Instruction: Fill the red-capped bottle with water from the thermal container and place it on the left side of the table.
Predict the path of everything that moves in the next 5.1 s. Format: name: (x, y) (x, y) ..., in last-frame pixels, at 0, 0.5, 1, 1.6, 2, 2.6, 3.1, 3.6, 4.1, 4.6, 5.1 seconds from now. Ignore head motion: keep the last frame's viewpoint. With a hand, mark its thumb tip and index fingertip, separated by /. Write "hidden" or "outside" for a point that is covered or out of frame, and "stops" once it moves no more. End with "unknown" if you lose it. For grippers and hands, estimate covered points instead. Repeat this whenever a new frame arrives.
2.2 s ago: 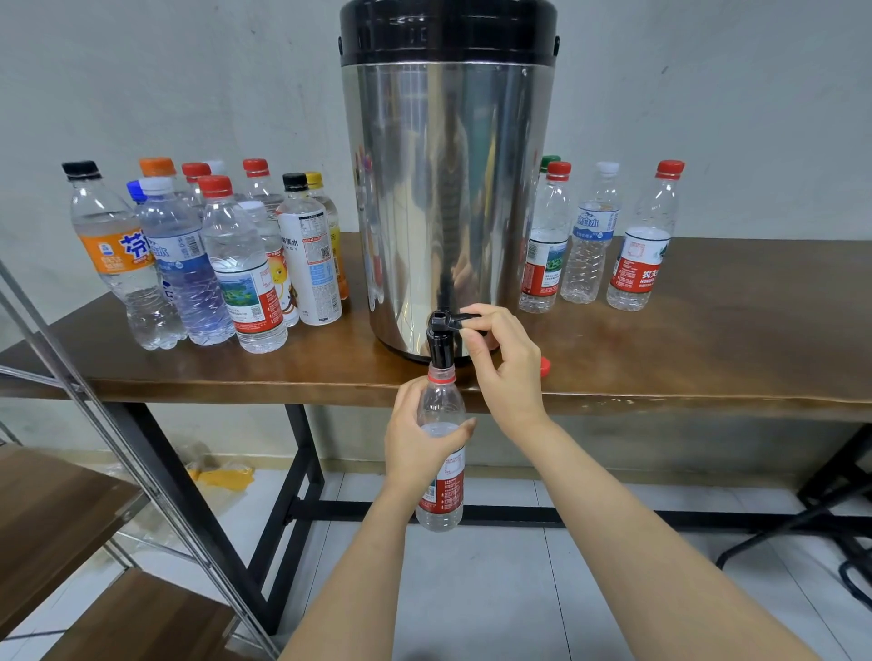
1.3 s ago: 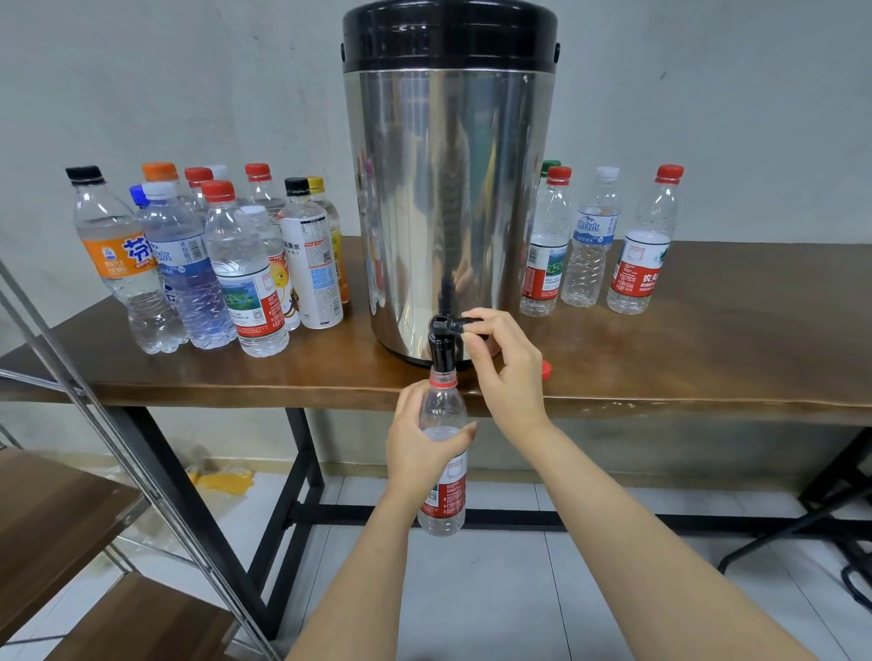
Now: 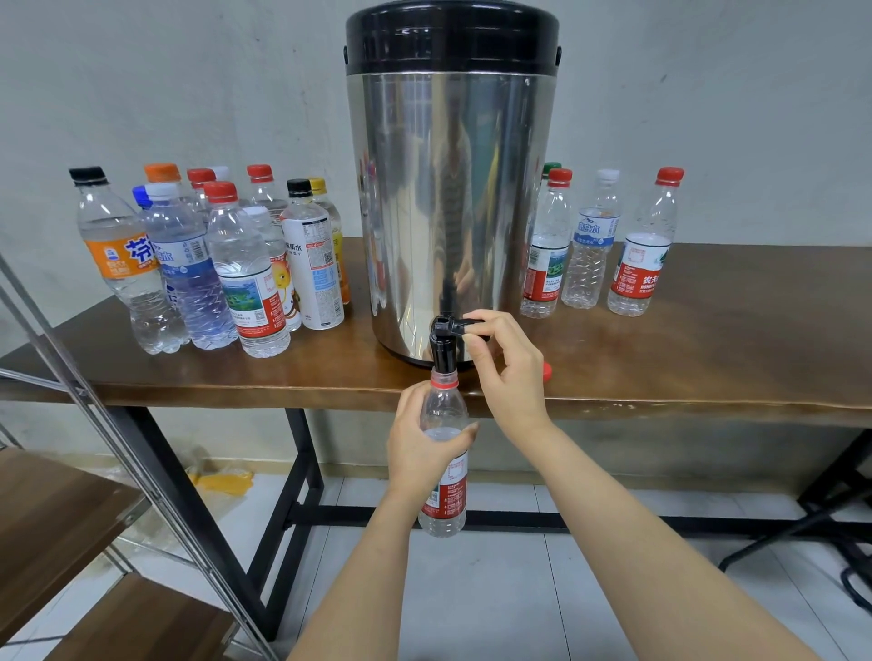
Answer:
black tap lever: (466, 324) (466, 324) (466, 324) (467, 324) (466, 324) (466, 324) (465, 324) (464, 323) (464, 324) (450, 326) (435, 301)
right hand: (473, 334)/(466, 332) (472, 334)/(465, 333) (473, 332)/(466, 332) (473, 332)/(467, 330) (473, 333)/(468, 331) (474, 336)/(466, 333) (475, 335)/(466, 331) (474, 333)/(466, 330) (475, 333)/(466, 329) (445, 316)/(446, 322) (421, 298)/(416, 287)

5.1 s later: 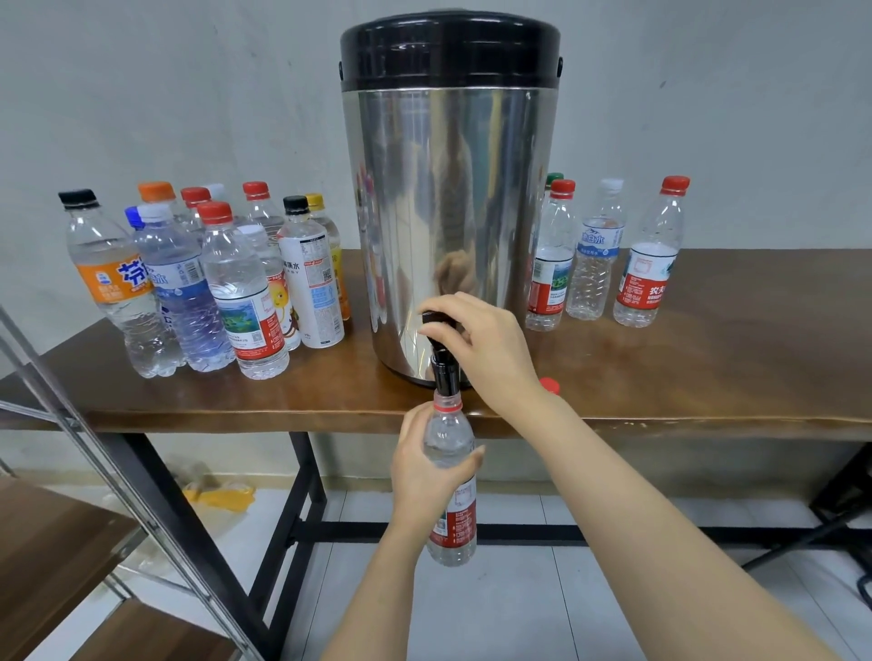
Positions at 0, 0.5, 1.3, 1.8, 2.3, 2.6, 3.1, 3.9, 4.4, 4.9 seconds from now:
clear bottle with red and white label: (450, 481) (450, 491) (420, 519) (411, 524) (399, 524) (383, 527) (296, 432) (311, 293) (300, 288) (303, 293)
red bottle cap: (548, 387) (548, 390) (442, 411) (430, 440) (410, 438) (385, 440) (256, 328) (290, 208) (278, 205) (280, 206)
left hand: (483, 448)/(449, 404) (488, 462)/(456, 407) (467, 500)/(426, 442) (470, 510)/(428, 447) (454, 503)/(414, 440) (435, 504)/(397, 443) (339, 380)/(276, 346) (270, 330)/(232, 308) (267, 334)/(230, 310) (308, 396)/(323, 372)
right hand: (424, 320)/(418, 308) (529, 392)/(541, 363) (444, 420)/(421, 390) (422, 452)/(429, 420) (406, 436)/(404, 408) (384, 438)/(378, 419) (323, 498)/(326, 362) (292, 343)/(341, 275) (288, 344)/(326, 273) (341, 383)/(339, 356)

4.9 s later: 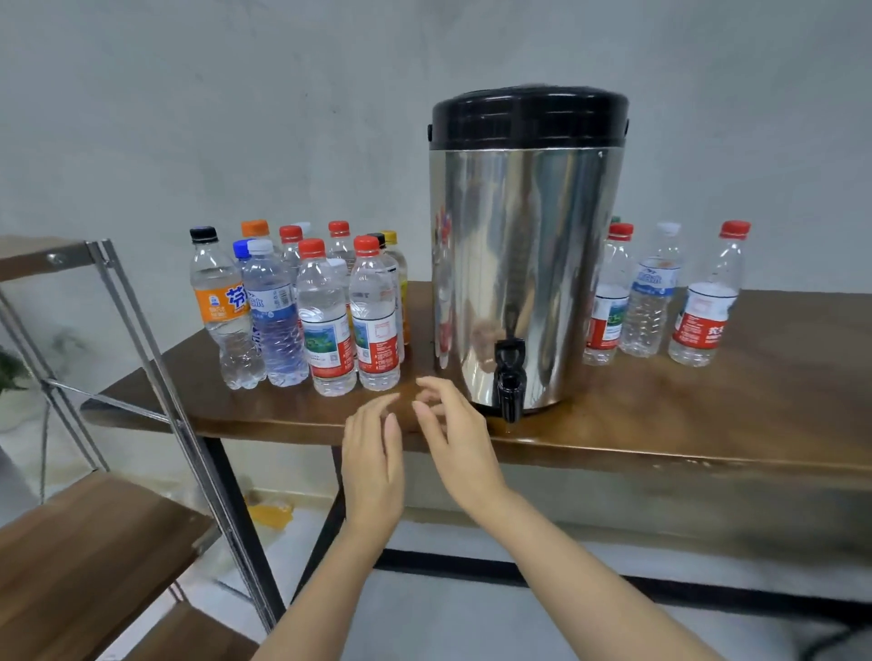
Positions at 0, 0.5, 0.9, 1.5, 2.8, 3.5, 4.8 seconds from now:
clear bottle with red and white label: (710, 298) (710, 298) (710, 298) (717, 296) (692, 385) (588, 485) (546, 550)
red bottle cap: (736, 229) (736, 229) (736, 229) (743, 228) (716, 289) (632, 418) (569, 430)
left hand: (387, 415)/(398, 393) (631, 400)/(634, 381) (676, 385)/(668, 368) (673, 371)/(666, 358) (682, 416)/(624, 370) (608, 522)/(564, 447) (575, 546)/(537, 488)
right hand: (416, 404)/(414, 380) (646, 391)/(633, 377) (706, 368)/(726, 349) (679, 335)/(736, 313) (626, 479)/(655, 414) (616, 392)/(620, 405) (555, 439)/(536, 418)

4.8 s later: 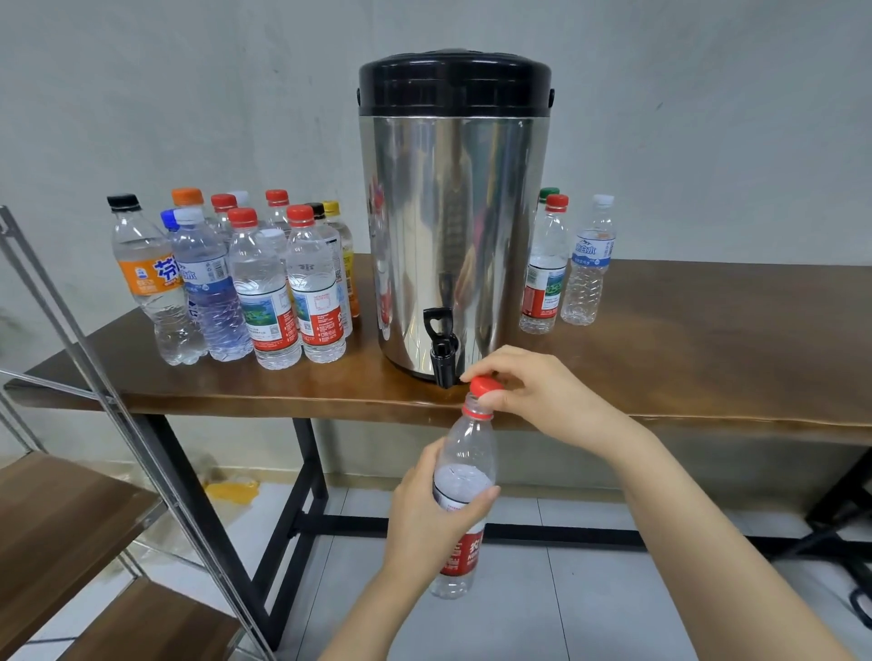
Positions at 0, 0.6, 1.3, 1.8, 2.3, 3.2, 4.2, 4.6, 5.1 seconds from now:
clear bottle with red and white label: (462, 497) (437, 474) (444, 460) stops
red bottle cap: (485, 390) (536, 385) (530, 381) hidden hidden hidden hidden hidden hidden
black tap lever: (437, 322) (437, 322) (437, 322) (438, 323) (447, 356) (467, 341) stops
left hand: (495, 495)/(464, 445) (467, 461)/(422, 410) (475, 455)/(443, 395) (467, 457)/(442, 395) (479, 450)/(443, 389) stops
right hand: (476, 400)/(460, 380) (525, 388)/(526, 369) (517, 375)/(517, 350) (436, 321)/(438, 316) (420, 371)/(450, 362) (472, 348)/(465, 346) stops

